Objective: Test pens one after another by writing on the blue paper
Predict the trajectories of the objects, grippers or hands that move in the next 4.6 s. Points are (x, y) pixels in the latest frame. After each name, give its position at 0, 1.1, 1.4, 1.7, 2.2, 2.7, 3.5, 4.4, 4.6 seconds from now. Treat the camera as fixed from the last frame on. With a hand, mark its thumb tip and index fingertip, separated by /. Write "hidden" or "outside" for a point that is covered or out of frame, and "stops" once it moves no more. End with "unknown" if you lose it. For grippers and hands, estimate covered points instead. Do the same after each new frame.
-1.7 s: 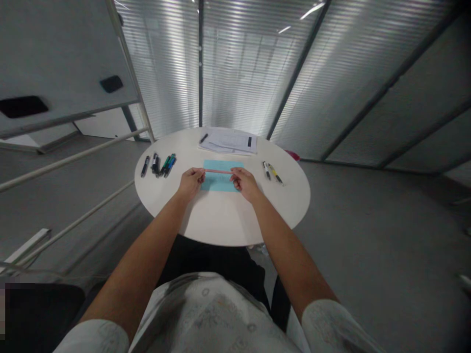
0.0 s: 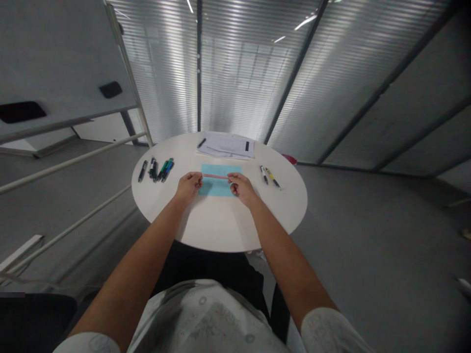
pink pen barrel: (217, 177) (218, 178) (218, 178) (218, 178) (218, 178) (224, 174) (231, 173) (233, 177) (234, 179)
right hand: (229, 177)/(229, 176) (228, 179)/(229, 178) (230, 177)/(228, 178) (229, 178)/(228, 179) (229, 176)/(228, 179) (238, 172)/(237, 172) (246, 168)/(245, 171) (245, 166)/(242, 171) (243, 167)/(241, 170)

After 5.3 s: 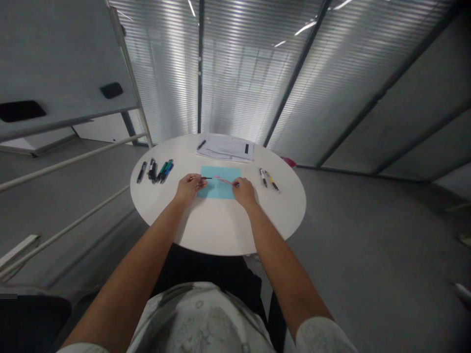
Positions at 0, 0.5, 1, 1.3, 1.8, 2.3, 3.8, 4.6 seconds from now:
thin dark ink refill: (208, 177) (211, 181) (215, 176) (220, 181) stops
short pink pen tip section: (199, 178) (201, 179) (198, 180) (199, 181) (202, 181) (206, 183) (210, 192) (210, 213)
small metal pen spring: hidden hidden hidden hidden (207, 181) (210, 184) (219, 189) (220, 189)
left hand: (202, 177)/(199, 177) (206, 178)/(204, 179) (203, 177)/(201, 178) (203, 179)/(202, 178) (205, 180)/(203, 177) (210, 184)/(208, 183) (211, 193)/(213, 190) (198, 179)/(197, 176)
right hand: (236, 186)/(233, 186) (222, 188)/(220, 184) (227, 182)/(225, 182) (231, 183)/(230, 184) (231, 186)/(230, 185) (218, 187)/(216, 185) (221, 189)/(221, 188) (237, 180)/(234, 179)

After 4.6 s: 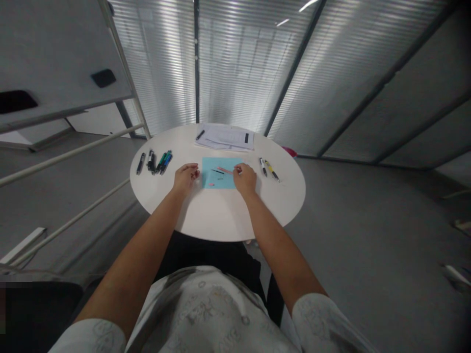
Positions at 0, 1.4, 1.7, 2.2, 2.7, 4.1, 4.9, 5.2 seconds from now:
pink pen barrel: (228, 172) (229, 169) (230, 169) (233, 168) (233, 168) (243, 159) (228, 172) (226, 175)
right hand: (237, 170)/(234, 169) (236, 175)/(234, 171) (236, 174)/(234, 171) (237, 175)/(234, 173) (238, 174)/(235, 172) (238, 166)/(235, 166) (230, 174)/(228, 173) (230, 177)/(227, 176)

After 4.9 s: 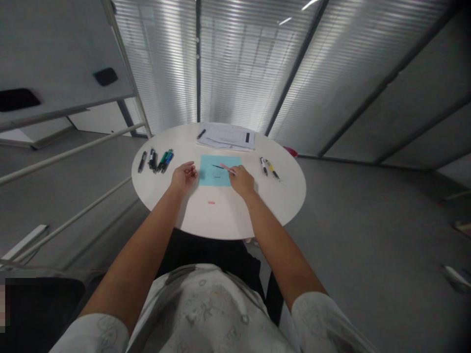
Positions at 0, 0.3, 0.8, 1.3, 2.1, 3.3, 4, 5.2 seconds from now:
pink pen barrel: (230, 171) (227, 174) (232, 167) (230, 172) (228, 170) (217, 176) stops
thin dark ink refill: (219, 167) (219, 164) (219, 164) (219, 166) (219, 167) (195, 162) stops
left hand: (193, 168)/(192, 162) (193, 168)/(191, 162) (193, 168)/(191, 163) (193, 167)/(191, 163) (194, 167)/(192, 163) (202, 164)/(202, 165) stops
right hand: (231, 173)/(229, 172) (231, 175)/(228, 175) (237, 172)/(233, 170) (236, 175)/(232, 173) (234, 173)/(230, 173) (218, 174)/(217, 175) (217, 175)/(213, 167) (217, 174)/(213, 170)

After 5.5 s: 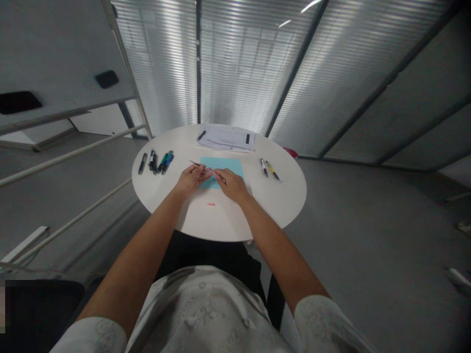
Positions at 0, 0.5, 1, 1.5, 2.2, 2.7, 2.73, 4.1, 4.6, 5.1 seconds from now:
pink pen barrel: (217, 176) (226, 172) (233, 167) (221, 174) (220, 179) (219, 181) stops
thin dark ink refill: (198, 165) (215, 156) (230, 158) hidden hidden hidden hidden (244, 184) stops
left hand: (204, 166)/(203, 168) (209, 171)/(210, 170) (207, 174)/(209, 171) (205, 174)/(207, 170) (204, 174)/(205, 169) (203, 174)/(205, 169) (203, 173)/(205, 169) (207, 174)/(205, 170) stops
right hand: (217, 176)/(213, 171) (225, 169)/(220, 162) (233, 165)/(230, 156) (224, 177)/(218, 174) (223, 180)/(217, 177) (221, 181)/(214, 181) (221, 181)/(214, 182) (219, 183)/(214, 184) (219, 182)/(214, 183) (219, 179)/(212, 179)

